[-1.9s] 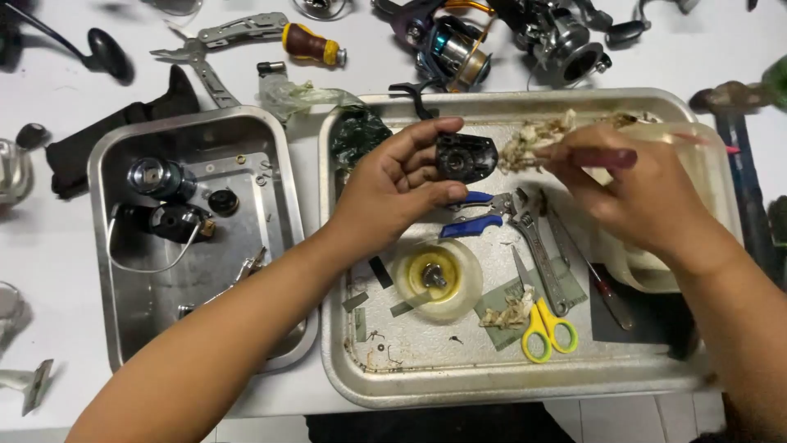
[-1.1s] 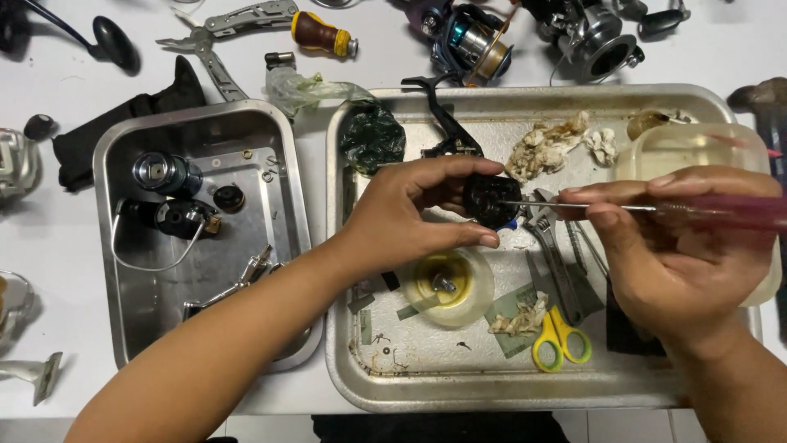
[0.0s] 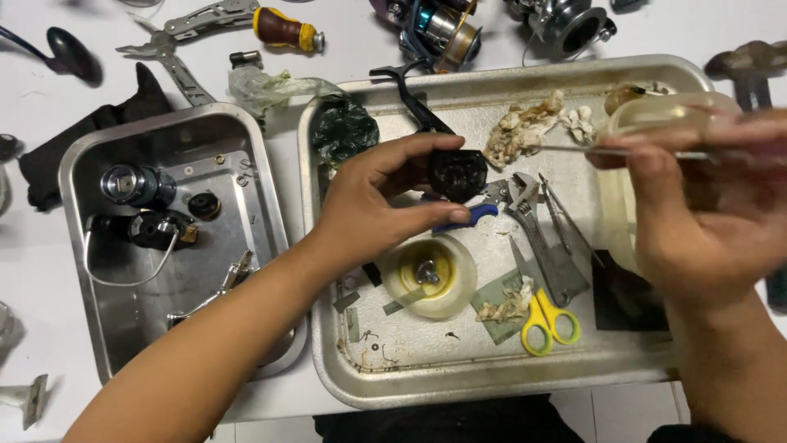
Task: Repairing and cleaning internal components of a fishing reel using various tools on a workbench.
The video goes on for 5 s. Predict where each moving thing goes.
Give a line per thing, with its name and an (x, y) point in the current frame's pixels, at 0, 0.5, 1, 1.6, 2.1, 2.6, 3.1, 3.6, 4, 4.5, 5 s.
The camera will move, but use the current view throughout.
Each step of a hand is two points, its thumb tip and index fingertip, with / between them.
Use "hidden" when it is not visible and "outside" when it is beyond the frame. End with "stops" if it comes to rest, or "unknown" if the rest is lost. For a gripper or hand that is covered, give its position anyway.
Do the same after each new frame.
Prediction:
black reel side cover: (457, 174) (433, 146) (414, 146) (404, 143) (394, 144) (393, 148) (397, 147) (392, 146) (401, 141) (448, 184) (448, 174)
red-handled screwdriver: (701, 155) (554, 159) (504, 182) stops
small wad of white tissue: (578, 123) (578, 123) (579, 127) (580, 146) (475, 247) (493, 257) (514, 237) (430, 269) (448, 239) (479, 186) (468, 188)
left hand: (464, 216)/(458, 144) (428, 170)/(427, 113) (368, 139)/(416, 99) (361, 126)/(410, 94) (359, 134)/(412, 98) (358, 135)/(412, 101) (356, 131)/(410, 98) (345, 125)/(402, 98) (364, 133)/(414, 88) (452, 226)/(467, 159) (460, 216)/(464, 157)
right hand: (649, 151)/(705, 134) (562, 196)/(563, 167) (582, 134)/(591, 121) (586, 148)/(566, 130) (489, 260)/(459, 236) (501, 268)/(497, 238) (511, 254)/(511, 227) (448, 265)/(457, 271) (463, 266)/(443, 256) (472, 205)/(473, 173) (469, 185)/(468, 182)

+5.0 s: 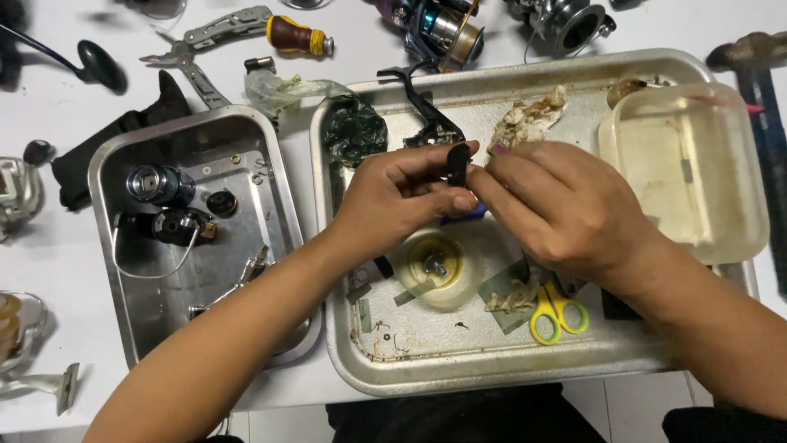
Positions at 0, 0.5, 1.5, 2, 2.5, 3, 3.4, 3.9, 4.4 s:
black reel side cover: (457, 165) (464, 174) (473, 187) (455, 195) (451, 194) (457, 194) (469, 192) (466, 186) (466, 180)
small wad of white tissue: (477, 176) (487, 190) (500, 183) (478, 174) (476, 172) (478, 176) (532, 166) (509, 160) (500, 187)
left hand: (469, 205)/(472, 149) (472, 212)/(467, 153) (482, 234)/(485, 156) (463, 165)/(477, 192) (463, 159)/(464, 196) (465, 167)/(475, 194) (450, 172)/(485, 185) (446, 168)/(482, 169) (460, 187)/(466, 169)
right hand: (478, 173)/(477, 170) (488, 185)/(482, 179) (485, 195)/(475, 187) (481, 170)/(478, 176) (477, 178)/(472, 177) (478, 182)/(478, 179) (528, 175)/(512, 157) (509, 176)/(501, 148) (477, 195)/(478, 176)

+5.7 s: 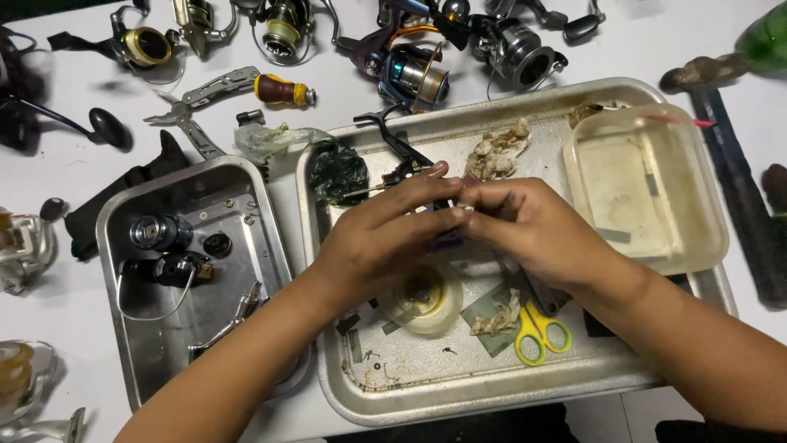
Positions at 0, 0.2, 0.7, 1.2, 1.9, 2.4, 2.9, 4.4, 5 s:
black reel side cover: (448, 212) (437, 209) (437, 214) (437, 213) (434, 211) (419, 221) (416, 219) (426, 195) (424, 194)
small wad of white tissue: (465, 207) (465, 211) (464, 222) (466, 222) (477, 205) (485, 191) (476, 194) hidden (439, 230)
left hand: (445, 240)/(458, 212) (450, 251)/(439, 191) (449, 252)/(445, 189) (451, 257)/(449, 190) (447, 246)/(439, 200) (405, 184)/(456, 203) (398, 179)/(453, 198) (418, 204)/(434, 169) (418, 209)/(428, 171)
right hand: (457, 223)/(445, 230) (453, 222)/(445, 211) (450, 223)/(444, 219) (446, 228)/(440, 218) (451, 236)/(447, 220) (487, 206)/(480, 189) (486, 199)/(467, 183) (446, 205)/(449, 207) (441, 223)/(437, 215)

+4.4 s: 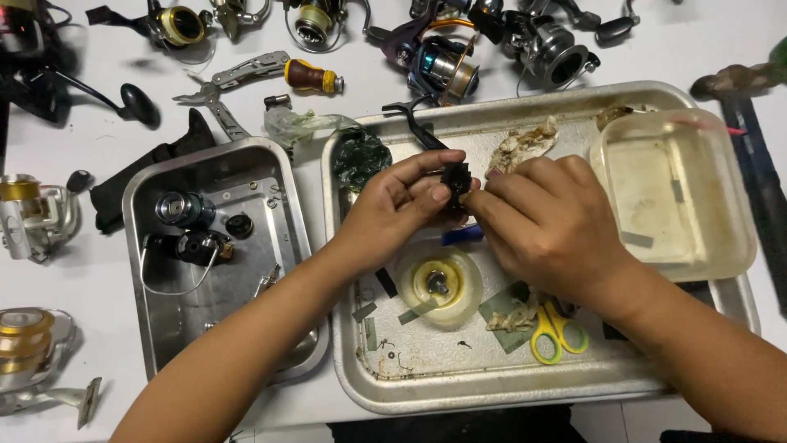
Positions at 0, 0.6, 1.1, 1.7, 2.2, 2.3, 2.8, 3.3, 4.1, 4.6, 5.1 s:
black reel side cover: (455, 185) (453, 184) (452, 185) (450, 179) (452, 180) (452, 182) (457, 190) (460, 194) (463, 205) (458, 194) (460, 193)
small wad of white tissue: hidden (467, 219) (480, 208) (476, 200) (479, 206) (483, 200) (501, 179) (477, 189) (479, 198) (481, 208) (490, 195)
left hand: (448, 192)/(463, 160) (447, 198)/(457, 161) (445, 196)/(458, 162) (439, 186)/(452, 150) (445, 193)/(455, 156) (446, 194)/(454, 156) (438, 191)/(461, 155) (450, 201)/(462, 167) (453, 208)/(471, 172) (459, 220)/(462, 174) (450, 206)/(459, 168)
right hand: (477, 195)/(479, 197) (469, 213)/(465, 205) (468, 213)/(460, 211) (480, 209)/(475, 201) (461, 208)/(456, 201) (467, 204)/(457, 203) (503, 189)/(491, 156) (474, 204)/(467, 190) (482, 199)/(477, 187) (474, 212)/(468, 204) (480, 201)/(471, 187)

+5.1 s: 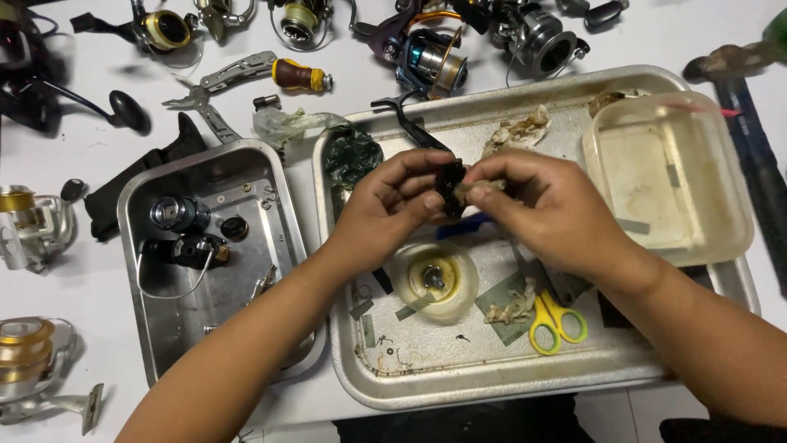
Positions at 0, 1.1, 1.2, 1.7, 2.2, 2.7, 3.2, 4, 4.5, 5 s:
black reel side cover: (450, 188) (447, 190) (447, 197) (448, 202) (449, 206) (430, 183) (433, 184) (451, 193) (420, 162) (421, 162)
small wad of white tissue: (480, 190) (468, 178) (466, 181) (470, 203) (458, 201) (500, 152) (490, 156) (475, 194) (439, 268) (426, 274)
left hand: (440, 202)/(449, 163) (434, 196)/(443, 135) (431, 199)/(450, 153) (441, 203)/(464, 165) (441, 204)/(462, 157) (412, 176)/(443, 139) (415, 173)/(448, 140) (451, 203)/(465, 156) (401, 157)/(415, 119) (400, 159)/(421, 121)
right hand: (470, 195)/(460, 182) (454, 174)/(451, 163) (453, 179)/(449, 166) (450, 206)/(450, 196) (464, 205)/(464, 191) (519, 159)/(504, 134) (512, 161)/(493, 145) (466, 191)/(466, 181) (448, 260)/(441, 257) (438, 281)/(436, 271)

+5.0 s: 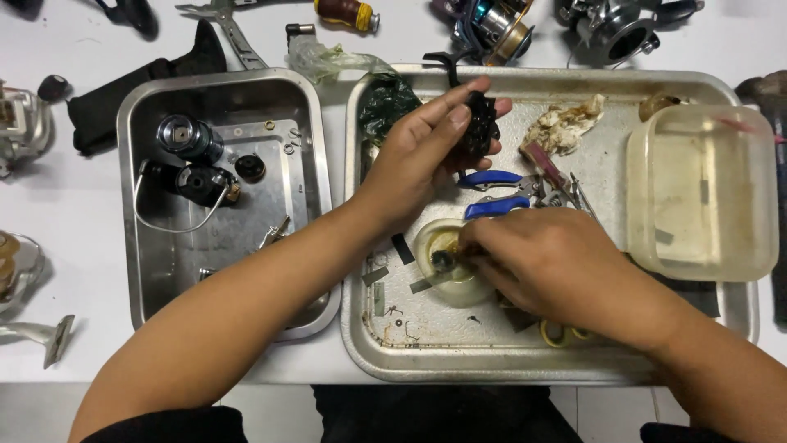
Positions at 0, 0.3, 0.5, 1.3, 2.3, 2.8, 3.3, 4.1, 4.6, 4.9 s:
black reel side cover: (481, 124) (506, 156) (508, 158) (514, 164) (518, 154) (507, 146) (517, 154) (509, 156) (505, 152) (503, 150)
small wad of white tissue: (460, 246) (538, 154) (526, 144) (533, 180) (524, 168) (546, 160) (534, 151) (554, 144) (563, 143) (542, 139)
left hand: (466, 115)/(485, 79) (496, 148)/(524, 120) (505, 161)/(525, 122) (513, 168)/(529, 126) (508, 159)/(521, 123) (491, 137)/(515, 110) (506, 167)/(515, 121) (500, 144)/(526, 117) (502, 169)/(505, 123) (498, 169)/(506, 121)
right hand: (471, 255)/(473, 244) (535, 164)/(537, 143) (535, 155)/(524, 152) (524, 187)/(524, 174) (529, 179)/(527, 167) (554, 165)/(550, 142) (536, 157)/(543, 146) (553, 161)/(555, 130) (564, 149)/(565, 135) (540, 143)/(542, 133)

